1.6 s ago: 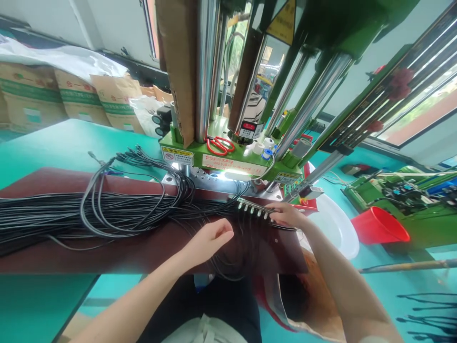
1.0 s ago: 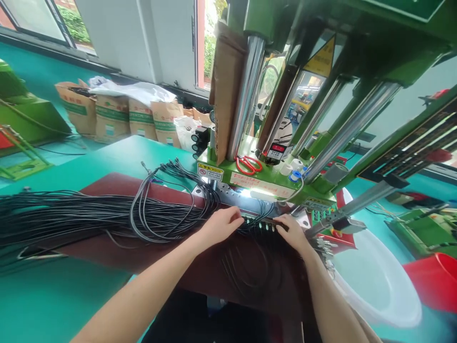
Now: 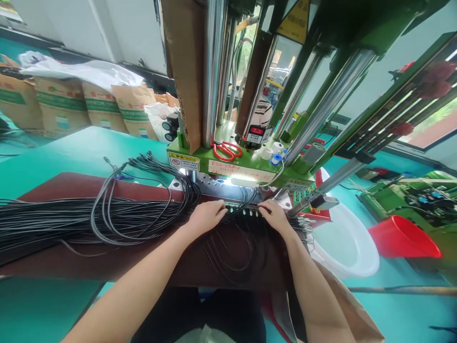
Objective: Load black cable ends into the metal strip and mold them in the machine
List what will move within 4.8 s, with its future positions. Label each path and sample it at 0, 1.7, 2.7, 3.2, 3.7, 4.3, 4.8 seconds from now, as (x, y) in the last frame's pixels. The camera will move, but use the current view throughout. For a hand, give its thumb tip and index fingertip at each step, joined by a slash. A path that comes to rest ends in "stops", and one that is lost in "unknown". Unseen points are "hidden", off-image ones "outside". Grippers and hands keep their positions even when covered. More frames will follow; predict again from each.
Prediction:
bunch of black cables: (241, 248) (241, 244) (250, 240) stops
bunch of black cables: (246, 196) (246, 196) (248, 194) (246, 188) (254, 198) (228, 247) (65, 174)
left hand: (226, 209)/(223, 213) (226, 209)/(223, 213) (249, 183)/(250, 182) (247, 176)/(254, 178) (257, 184)/(265, 188) (247, 247)/(247, 254) (114, 158)/(112, 170)
right hand: (261, 207)/(257, 207) (242, 170)/(242, 168) (275, 195)/(271, 192) unknown

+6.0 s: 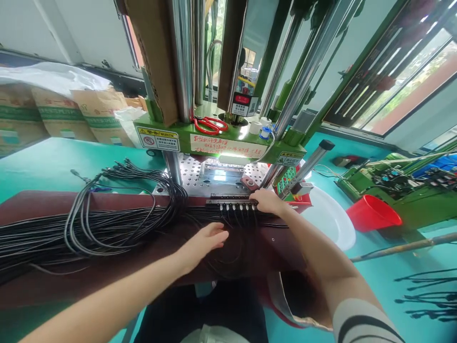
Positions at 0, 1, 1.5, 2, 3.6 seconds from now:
bunch of black cables: (241, 238) hidden hidden (235, 190) (231, 191)

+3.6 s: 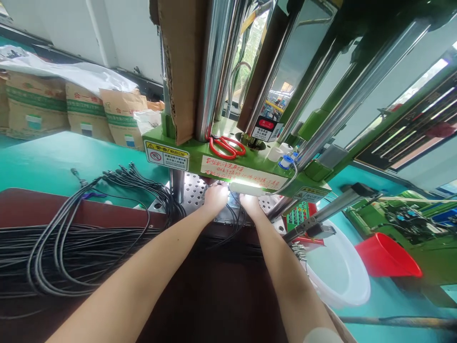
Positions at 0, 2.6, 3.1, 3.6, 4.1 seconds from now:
bunch of black cables: (234, 217) (238, 215) (235, 211) (238, 229) (238, 229)
left hand: (222, 192)/(225, 191) (230, 195)/(228, 189) (183, 297)/(199, 280) unknown

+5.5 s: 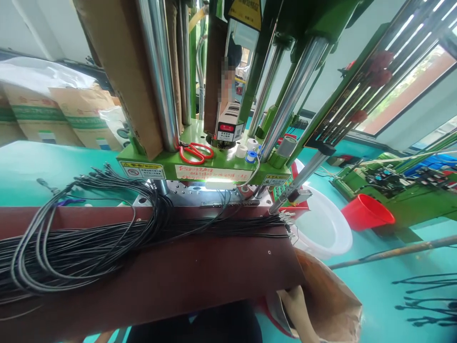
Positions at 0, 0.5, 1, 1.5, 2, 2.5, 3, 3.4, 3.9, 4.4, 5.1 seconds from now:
bunch of black cables: hidden hidden (234, 227) (236, 234) (262, 262) (244, 299) (256, 297) (262, 287) (254, 307) (246, 307) (225, 286)
right hand: (277, 281)/(278, 272) (275, 281)/(277, 271) (292, 277)/(286, 269) (301, 279)/(293, 266) (287, 295)/(264, 251) (259, 278)/(244, 277) (276, 273)/(264, 268) (290, 261)/(282, 245) (261, 296)/(245, 290) (249, 277)/(231, 250) (255, 210)/(248, 203)

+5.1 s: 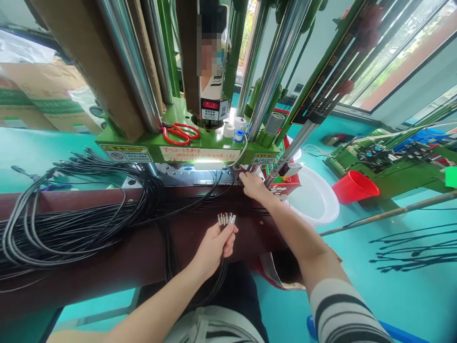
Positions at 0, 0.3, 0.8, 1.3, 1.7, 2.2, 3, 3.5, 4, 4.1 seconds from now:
metal strip: hidden (244, 201) (249, 203) (245, 201) (246, 203) (240, 203) (239, 204) (241, 205) (234, 208) (232, 210)
bunch of black cables: (221, 252) (223, 255) (234, 252) (232, 250) (230, 248) (229, 248) (226, 248) (219, 243) (219, 251) (218, 251)
left hand: (236, 224)/(236, 231) (237, 224)/(233, 230) (258, 230)/(247, 235) (253, 229)/(246, 234) (247, 223)/(243, 228) (246, 224)/(246, 227) (240, 220)/(238, 226) (222, 209)/(226, 211) (234, 215)/(231, 225) (234, 215)/(230, 225)
right hand: (248, 187)/(241, 181) (259, 217)/(255, 217) (262, 220)/(252, 211) (255, 223)/(248, 213) (259, 223)/(252, 211) (252, 225)/(247, 213) (252, 225)/(246, 214) (254, 225)/(248, 213) (252, 230)/(243, 218) (250, 231)/(242, 218)

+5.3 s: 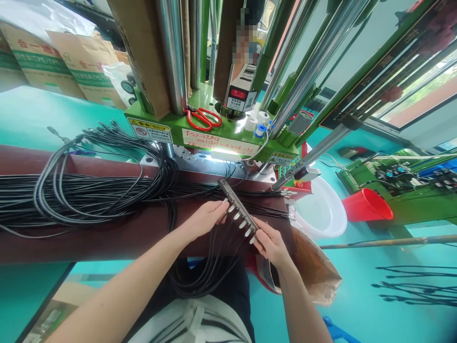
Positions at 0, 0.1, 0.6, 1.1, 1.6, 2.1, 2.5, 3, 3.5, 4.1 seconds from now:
metal strip: (239, 207) (239, 208) (232, 211) (218, 230) (219, 215) (224, 215) stops
bunch of black cables: (218, 250) (217, 252) (213, 254) (214, 272) (216, 253) (222, 247) stops
left hand: (231, 203)/(225, 220) (231, 202)/(221, 221) (225, 204)/(210, 218) (204, 235)/(188, 246) (199, 197)/(191, 205) (203, 179)/(198, 182) stops
right hand: (257, 229)/(248, 217) (257, 229)/(247, 218) (250, 236)/(242, 220) (242, 243)/(232, 232) (243, 220)/(240, 215) (252, 186)/(248, 184) stops

